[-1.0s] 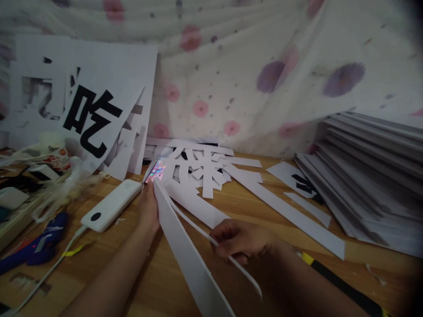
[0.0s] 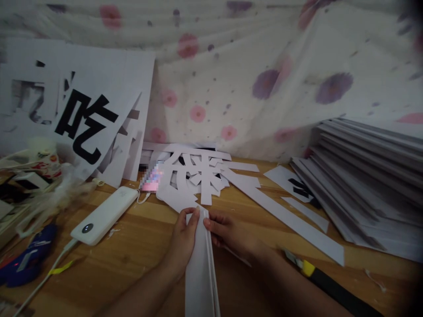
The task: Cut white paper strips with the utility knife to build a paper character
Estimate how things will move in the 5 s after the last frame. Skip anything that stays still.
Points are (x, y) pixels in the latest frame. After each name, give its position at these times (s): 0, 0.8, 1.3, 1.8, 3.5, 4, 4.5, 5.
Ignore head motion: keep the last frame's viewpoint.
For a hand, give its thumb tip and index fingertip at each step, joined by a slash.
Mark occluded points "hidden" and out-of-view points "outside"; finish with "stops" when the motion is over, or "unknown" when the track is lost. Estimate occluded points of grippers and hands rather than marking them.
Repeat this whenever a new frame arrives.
wide white foam-board strip: (198, 271) (197, 274) (196, 276) (203, 279) hidden (201, 246) stops
thin white offcut strip: (212, 271) (211, 273) (303, 288) outside stops
black and yellow utility knife: (327, 283) (327, 283) (327, 283) (327, 283) (238, 301) (232, 303) (242, 281) (241, 293)
right hand: (203, 219)/(206, 230) (206, 225)/(206, 237) (292, 245)/(301, 263) (284, 305)/(280, 310) (224, 310)/(213, 270) (225, 316)/(211, 278) (230, 289)/(220, 263) (231, 298)/(219, 269)

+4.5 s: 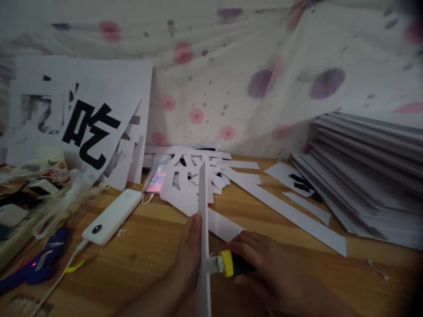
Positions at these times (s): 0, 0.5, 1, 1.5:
black and yellow utility knife: (238, 262) (237, 273) (234, 271) (247, 245)
left hand: (201, 212)/(206, 216) (199, 213)/(207, 216) (203, 214)/(209, 217) (206, 217)/(214, 222)
right hand: (233, 279)/(222, 256) (234, 287)/(221, 261) (230, 289)/(217, 258) (239, 262)/(231, 239)

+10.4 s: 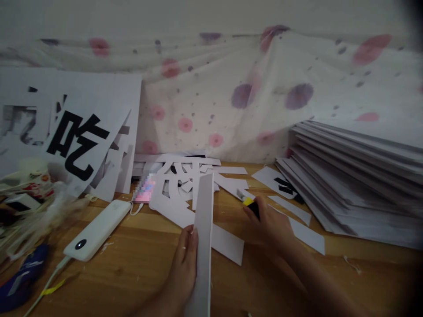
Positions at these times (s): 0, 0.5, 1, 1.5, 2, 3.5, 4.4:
wide white foam-board strip: hidden (214, 245) (203, 239) (195, 240) (191, 243) (185, 241) (244, 250)
black and yellow utility knife: (254, 208) (270, 230) stops
right hand: (246, 208)/(251, 209) (223, 222)/(219, 229) (214, 236)/(217, 255) (203, 259)/(195, 263) (213, 251)/(219, 270) (207, 264)/(219, 278) (251, 253)/(239, 241)

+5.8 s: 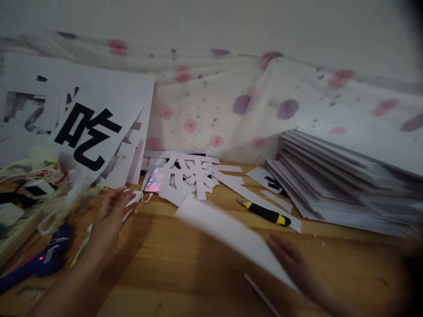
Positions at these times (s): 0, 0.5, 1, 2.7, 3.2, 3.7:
wide white foam-board strip: (235, 236) hidden hidden hidden (260, 206) (261, 191)
white cut-out Chinese character: (189, 173) (189, 173) (189, 173) (188, 173) (199, 198) (214, 232)
wide white foam-board strip: (206, 204) (206, 204) (215, 215) (244, 181) stops
left hand: (134, 191)/(127, 191) (162, 205)/(155, 199) (209, 241)/(213, 203) (177, 183)/(160, 175) unknown

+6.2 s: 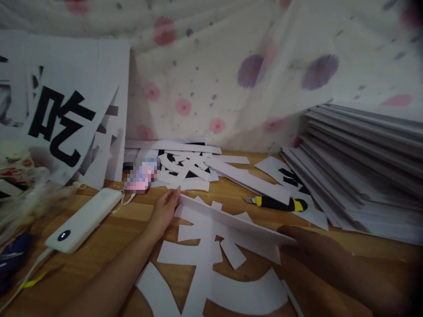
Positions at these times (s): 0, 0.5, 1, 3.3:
left hand: (182, 188)/(182, 197) (180, 188)/(181, 197) (172, 188)/(174, 198) (183, 184)/(183, 192)

